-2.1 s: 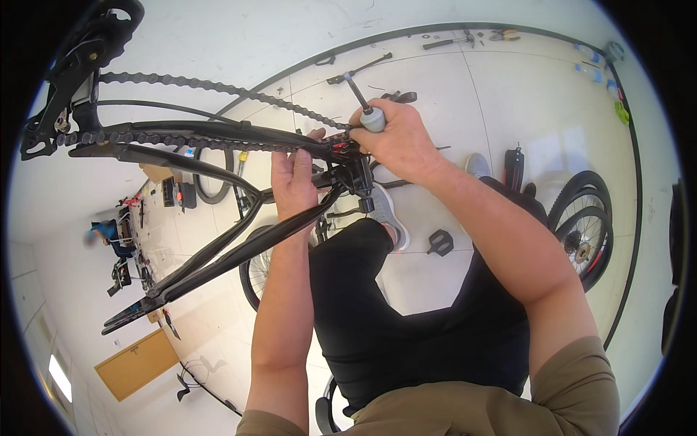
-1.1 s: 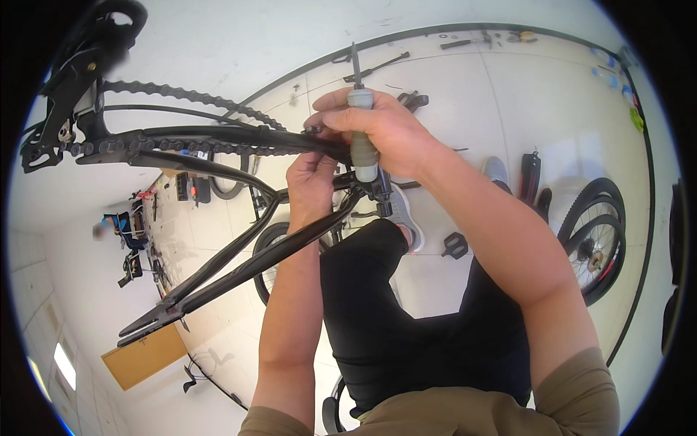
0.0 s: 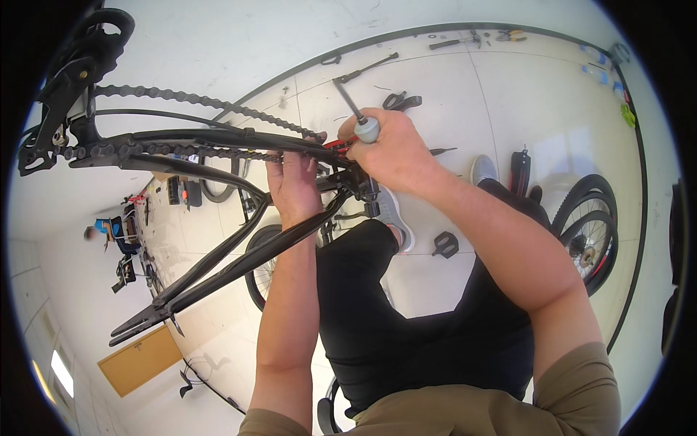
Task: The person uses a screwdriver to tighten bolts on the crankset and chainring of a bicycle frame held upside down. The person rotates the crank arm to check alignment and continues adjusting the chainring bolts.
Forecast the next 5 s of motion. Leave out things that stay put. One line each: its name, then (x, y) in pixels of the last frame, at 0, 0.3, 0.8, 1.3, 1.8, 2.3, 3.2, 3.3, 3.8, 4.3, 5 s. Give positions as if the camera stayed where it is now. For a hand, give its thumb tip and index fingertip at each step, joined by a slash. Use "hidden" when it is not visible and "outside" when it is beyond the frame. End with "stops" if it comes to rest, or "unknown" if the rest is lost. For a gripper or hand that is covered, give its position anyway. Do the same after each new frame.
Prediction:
gray-handled screwdriver: (367, 130) (394, 108) (390, 114) (380, 118) (403, 111) (437, 150) (422, 155) (421, 155) (422, 156) (415, 155) (415, 156)
bicycle chain: (223, 105) (225, 103) (230, 98) (228, 102) (235, 102) (235, 96) (240, 92) (240, 92) (242, 92) (243, 90) (245, 87)
red and black crankset: (339, 147) (347, 146) (350, 144) (344, 145) (355, 144) (366, 142) stops
left hand: (289, 144)/(292, 138) (300, 147)/(299, 137) (319, 159)/(306, 137) (320, 160)/(318, 156) (324, 161)/(316, 156) (330, 168)/(316, 157) (327, 175)/(316, 152) (326, 176)/(315, 152) (327, 185)/(322, 149) (331, 180)/(316, 149) (337, 178)/(316, 150)
right hand: (360, 145)/(350, 135) (374, 124)/(365, 115) (371, 130)/(366, 123) (367, 133)/(360, 126) (389, 125)/(378, 121) (416, 160)/(414, 136) (402, 166)/(406, 142) stops

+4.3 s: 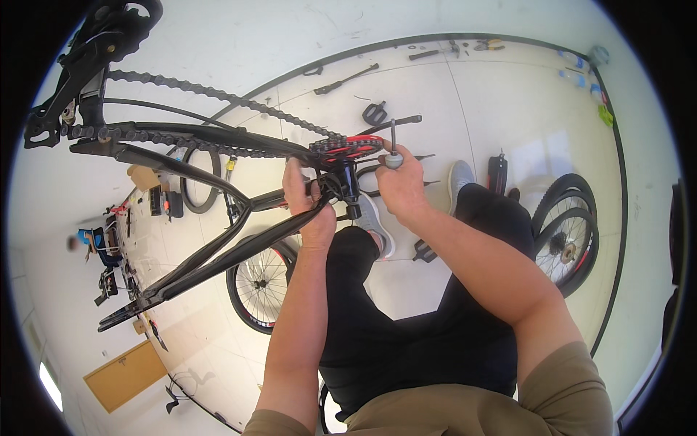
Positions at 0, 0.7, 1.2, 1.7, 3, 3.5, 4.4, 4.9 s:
gray-handled screwdriver: (393, 160) (394, 161) (384, 170) (392, 162) (386, 161) (392, 164) (395, 140) (394, 138)
bicycle chain: (229, 97) (231, 93) (212, 104) (236, 82) (241, 84) (239, 89) (247, 96) (248, 94)
left hand: (312, 186)/(298, 155) (317, 184)/(297, 156) (321, 185)/(297, 164) (320, 186)/(296, 158) (270, 236)/(273, 222) (308, 241)/(303, 224) (325, 235)/(318, 222) (314, 236)/(310, 223)
right hand: (382, 171)/(383, 147) (384, 170)/(383, 148) (376, 177)/(372, 144) (385, 176)/(384, 145) (370, 174)/(380, 148) (375, 178)/(377, 159) (376, 147)/(375, 130) (376, 138)/(379, 130)

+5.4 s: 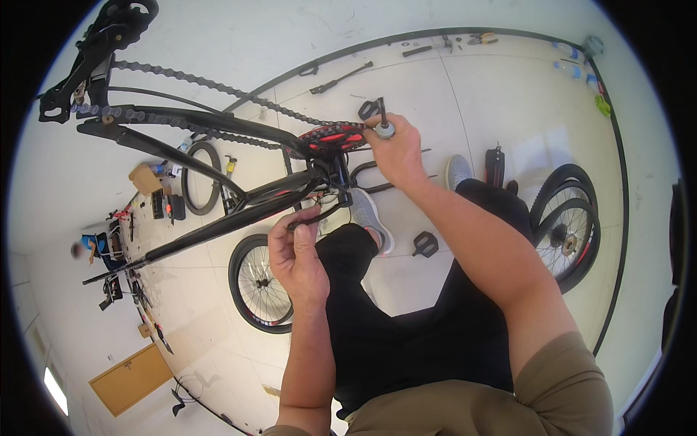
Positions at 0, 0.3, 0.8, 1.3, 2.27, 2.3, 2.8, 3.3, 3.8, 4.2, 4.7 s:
gray-handled screwdriver: (384, 130) (390, 125) (400, 116) (397, 117) (404, 110) (405, 109) (398, 114) (398, 109) (403, 104) (408, 105) (397, 106)
bicycle chain: (240, 94) (246, 87) (248, 79) (246, 84) (252, 83) (252, 82) (247, 89) (248, 93) (247, 89) (252, 85) (245, 95)
left hand: (301, 227)/(300, 213) (303, 226)/(301, 213) (290, 227)/(290, 213) (283, 228)/(283, 214) (268, 230)/(270, 218) (268, 230)/(270, 218) (274, 230)/(274, 217) unknown
right hand: (370, 131)/(372, 123) (373, 130)/(373, 125) (377, 124)/(378, 120) (373, 123)/(375, 118) (378, 112)/(380, 108) (379, 111)/(380, 107) (372, 115)/(374, 112) (372, 111)/(373, 107) (377, 108)/(378, 107) (383, 106)/(384, 104) (369, 111)/(371, 107)

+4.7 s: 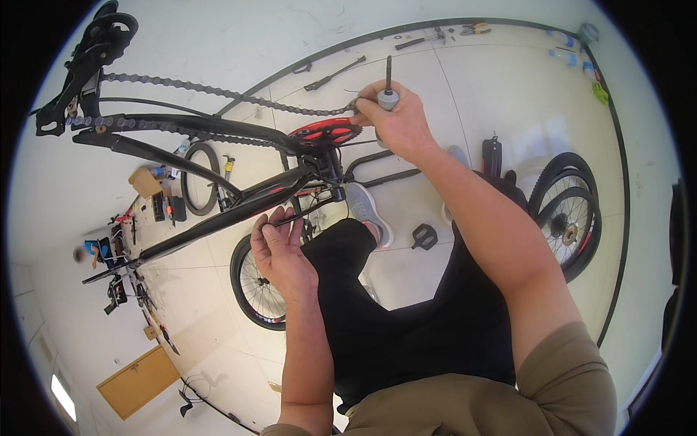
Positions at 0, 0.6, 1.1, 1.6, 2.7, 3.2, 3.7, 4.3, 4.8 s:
gray-handled screwdriver: (388, 99) (390, 100) (394, 97) (393, 97) (388, 91) (377, 97) (359, 104) (340, 118) (349, 117)
bicycle chain: (237, 95) (242, 85) (244, 75) (244, 74) (238, 84) (236, 96) (227, 87) (224, 94) (226, 94)
left hand: (265, 226)/(268, 214) (283, 222)/(277, 210) (277, 219)/(281, 212) (276, 220)/(279, 213) (272, 220)/(277, 213) (273, 220)/(277, 213) (278, 220)/(280, 212) (287, 217)/(289, 211) (293, 216)/(293, 208)
right hand: (361, 105)/(362, 101) (367, 105)/(369, 101) (370, 100)/(377, 96) (368, 100)/(376, 97) (354, 90)/(361, 92) (344, 100)/(350, 101) (332, 109)/(338, 105) (323, 123)/(327, 113) (332, 120)/(331, 113)

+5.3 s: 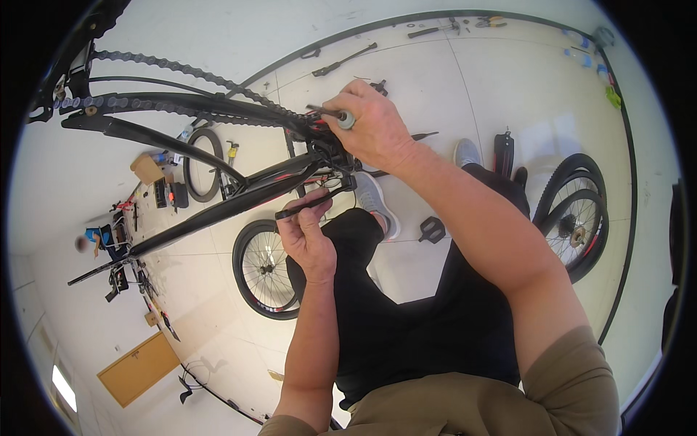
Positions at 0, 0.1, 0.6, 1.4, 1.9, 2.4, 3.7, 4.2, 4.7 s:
gray-handled screwdriver: (344, 119) (354, 108) (350, 118) (431, 198) (442, 205) (433, 214) (299, 160) (425, 169) (308, 158)
black bicycle frame: (247, 182) (247, 182) (246, 180) (267, 158) (211, 189) (250, 176) (240, 165) (251, 176) (243, 165)
bicycle chain: (223, 82) (223, 76) (223, 72) (209, 62) (209, 62) (202, 48) (211, 45) stops
red and black crankset: (321, 123) (322, 120) (323, 120) (332, 120) (274, 187) (302, 159) (325, 116) (345, 95) (330, 114)
left hand: (303, 208)/(304, 199) (306, 207)/(306, 198) (305, 206)/(306, 198) (343, 195)/(328, 182) (250, 228)/(202, 230) (125, 106)/(134, 111) (135, 90)/(142, 106) stops
right hand: (329, 118)/(333, 106) (331, 113)/(337, 103) (340, 118)/(337, 106) (413, 176)/(415, 168) (429, 193)/(432, 185) (424, 196)/(431, 187) (301, 162)/(306, 153) (408, 171)/(416, 171) (303, 163)/(306, 148)

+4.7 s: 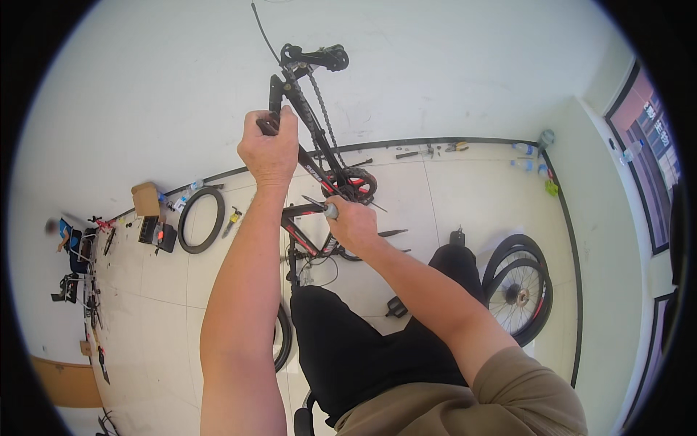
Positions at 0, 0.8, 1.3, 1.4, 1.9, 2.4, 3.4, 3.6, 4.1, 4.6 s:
gray-handled screwdriver: (331, 210) (367, 207) (362, 204) (391, 204) (377, 208) (409, 211) (386, 245) (380, 258) (397, 251) (405, 257)
bicycle chain: (325, 114) (337, 114) (327, 123) (330, 124) (333, 134) (328, 127) (319, 121) (331, 125) (312, 142) (332, 136)
right hand: (328, 212)/(331, 204) (348, 204)/(354, 201) (352, 205)/(359, 203) (375, 203)/(380, 203) (363, 207)/(370, 203) (392, 215)/(395, 214) (384, 252)/(388, 232) (375, 265)/(371, 258) (390, 259)/(392, 248) (398, 254)/(399, 253)

